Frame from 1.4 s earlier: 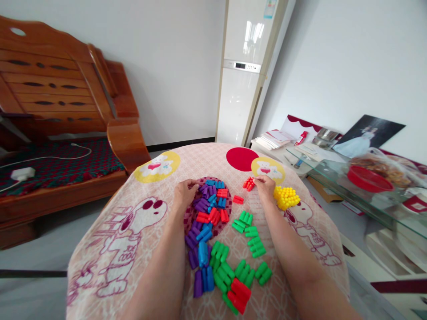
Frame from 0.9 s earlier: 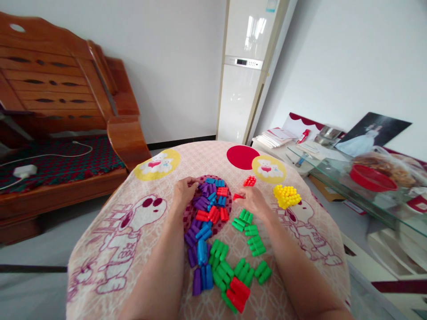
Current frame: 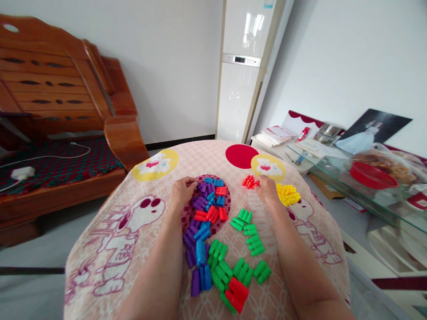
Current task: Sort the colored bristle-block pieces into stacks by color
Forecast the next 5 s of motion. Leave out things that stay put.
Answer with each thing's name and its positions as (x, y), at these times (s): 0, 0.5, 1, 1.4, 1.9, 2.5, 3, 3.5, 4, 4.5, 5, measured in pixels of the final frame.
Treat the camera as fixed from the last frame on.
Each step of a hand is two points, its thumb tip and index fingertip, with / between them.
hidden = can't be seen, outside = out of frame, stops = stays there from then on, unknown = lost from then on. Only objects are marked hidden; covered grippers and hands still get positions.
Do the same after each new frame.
red bristle block: (221, 191) (221, 191) (232, 198) (242, 173) (247, 176) hidden hidden hidden hidden hidden hidden
pair of red bristle blocks: (236, 294) (236, 294) (236, 294) (236, 294) (236, 294) (239, 296) (260, 183) (261, 189) (257, 186) (254, 185) hidden
red bristle block: (223, 213) (223, 213) (223, 213) (223, 213) (223, 213) (223, 213) (223, 213) (223, 213) (223, 213) (223, 213) (233, 199)
right hand: (259, 186)/(254, 183) (225, 191)/(219, 187) (234, 202)/(230, 199) (241, 176)/(238, 173) (245, 178)/(243, 175) (237, 291)/(245, 285) (263, 183)/(264, 184) (256, 192)/(259, 186) (253, 188)/(254, 187) (232, 201)/(233, 201) (234, 204)/(230, 203)

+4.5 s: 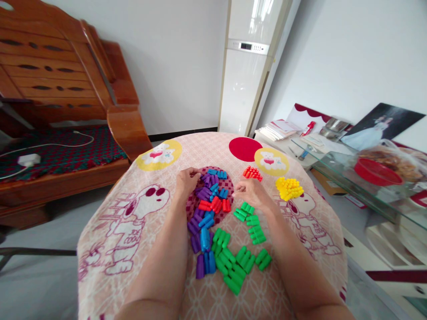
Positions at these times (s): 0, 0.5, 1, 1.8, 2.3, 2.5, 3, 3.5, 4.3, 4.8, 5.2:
red bristle block: (226, 205) (236, 191) (252, 178) (255, 179) hidden hidden hidden hidden hidden hidden hidden
red bristle block: (216, 204) (216, 204) (216, 204) (216, 206) (218, 207) (219, 203) (247, 172) hidden hidden hidden hidden
red bristle block: (205, 205) (205, 205) (205, 205) (205, 205) (205, 205) (205, 205) (205, 205) (205, 205) (211, 196) (253, 178) (249, 181)
right hand: (235, 193)/(236, 193) (237, 195)/(233, 194) (250, 180)/(244, 178) (212, 211)/(215, 204) (220, 211)/(219, 209) (224, 205)/(222, 207) (248, 172)/(248, 175) (217, 191)/(219, 192) (213, 197)/(213, 197) (253, 182)/(252, 183) (250, 181)/(251, 180)

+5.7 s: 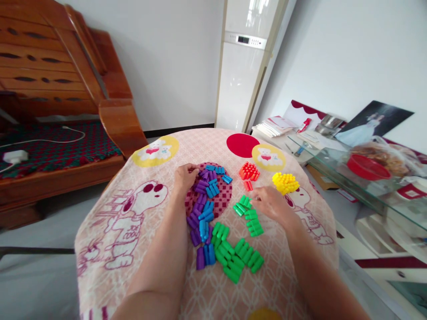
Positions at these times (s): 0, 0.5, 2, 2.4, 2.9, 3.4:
green bristle block: (254, 228) (254, 228) (259, 226) (265, 236) (270, 229) (301, 208)
right hand: (252, 202)/(254, 203) (248, 191)/(252, 188) (255, 227)/(252, 216) (262, 235)/(262, 225) (275, 228)/(271, 221) (304, 207)/(302, 205)

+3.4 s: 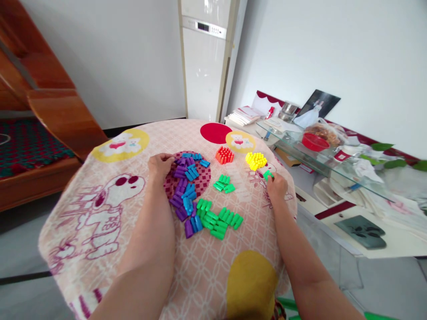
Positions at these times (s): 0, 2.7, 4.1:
green bristle block: (209, 220) (266, 175) hidden
green bristle block: (226, 216) (226, 216) (264, 176)
right hand: (271, 177)/(270, 176) (260, 181)/(258, 182) (265, 178)/(264, 179)

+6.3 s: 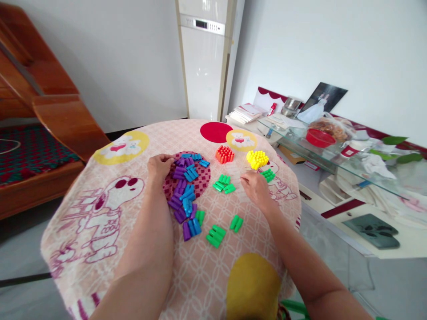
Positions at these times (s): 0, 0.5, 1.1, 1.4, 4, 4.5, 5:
green bristle block: (224, 180) (224, 180) (268, 163) (264, 167) hidden hidden hidden
green bristle block: (230, 188) (230, 188) (230, 188) (230, 188) (229, 189) (256, 173) hidden
right hand: (243, 179)/(241, 182) (229, 180)/(228, 180) (274, 164)/(269, 161) (269, 166)/(264, 164) (229, 194)/(227, 191) (259, 174)/(254, 171) (277, 171)/(273, 176)

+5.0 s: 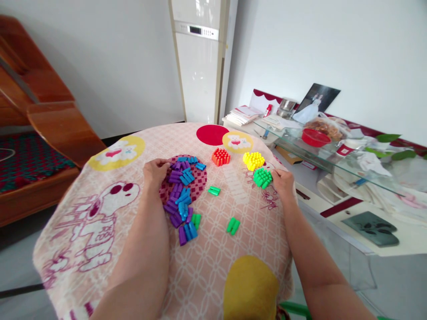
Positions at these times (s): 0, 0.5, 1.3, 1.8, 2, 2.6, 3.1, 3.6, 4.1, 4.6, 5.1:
green bristle block: (214, 191) (214, 191) (255, 175) (253, 175) (254, 177) hidden hidden hidden hidden hidden hidden
green bristle block: (233, 226) (233, 226) (233, 226) (233, 226) (233, 226) (237, 210) (254, 188) hidden hidden hidden hidden
green bristle block: (196, 220) (196, 220) (196, 220) (196, 220) (196, 220) (196, 220) (196, 220) (196, 220) (193, 222) (256, 184) (260, 188)
right hand: (273, 172)/(270, 177) (218, 190)/(218, 188) (253, 170)/(252, 169) (248, 177)/(248, 176) (237, 195)/(236, 194) (238, 213)/(238, 216) (256, 187)/(257, 192) (230, 195)/(231, 199) (193, 231)/(196, 222) (261, 186)/(258, 187) (268, 189)/(265, 192)

